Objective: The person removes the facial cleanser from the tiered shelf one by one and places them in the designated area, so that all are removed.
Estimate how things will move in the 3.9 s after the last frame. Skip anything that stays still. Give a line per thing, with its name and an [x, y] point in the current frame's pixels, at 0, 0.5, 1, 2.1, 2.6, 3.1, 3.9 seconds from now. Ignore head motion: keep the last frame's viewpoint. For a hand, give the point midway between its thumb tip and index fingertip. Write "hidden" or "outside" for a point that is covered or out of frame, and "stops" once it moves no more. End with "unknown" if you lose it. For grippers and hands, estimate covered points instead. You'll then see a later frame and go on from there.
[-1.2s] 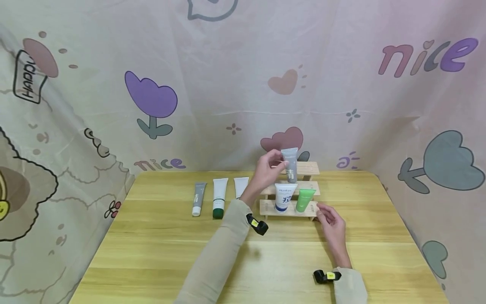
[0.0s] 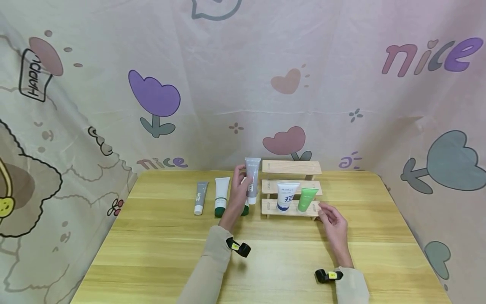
large grey cleanser tube with white cap: [253, 180] [252, 189] [250, 203] [247, 234] [244, 241] [245, 246] [245, 248]
left hand: [245, 172] [244, 184] [241, 200] [238, 229] [237, 236] [236, 238] [236, 240]

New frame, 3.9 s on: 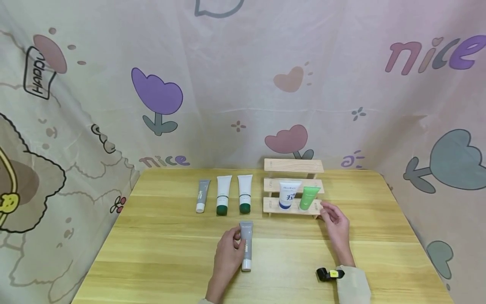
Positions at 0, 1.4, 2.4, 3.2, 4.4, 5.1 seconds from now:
white and blue cleanser tube: [288, 194] [288, 194] [288, 194] [282, 198] [241, 213] [225, 234]
left hand: [237, 237] [275, 201] [284, 195] [277, 199] [232, 211] [214, 227]

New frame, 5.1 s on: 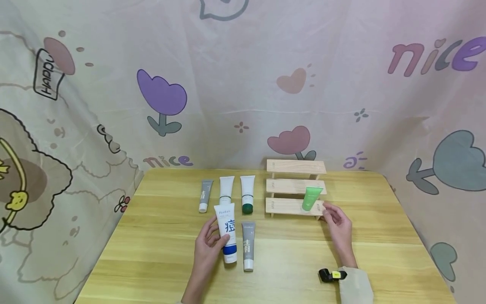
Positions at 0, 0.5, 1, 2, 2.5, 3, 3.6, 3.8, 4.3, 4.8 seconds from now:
white and blue cleanser tube: [228, 232] [225, 246] [225, 247] stops
left hand: [217, 227] [217, 239] [217, 238] [212, 235] [233, 229] [259, 222] [290, 208] [296, 203] [308, 200] [304, 201]

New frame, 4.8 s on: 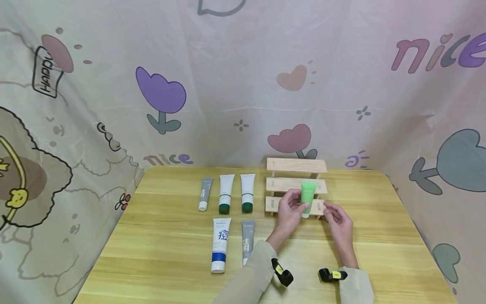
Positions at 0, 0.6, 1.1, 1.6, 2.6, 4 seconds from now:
light green cleanser tube: [308, 198] [294, 200] [278, 200] [258, 203] [216, 210] [196, 240]
left hand: [304, 200] [290, 203] [273, 202] [252, 205] [208, 212] [186, 241]

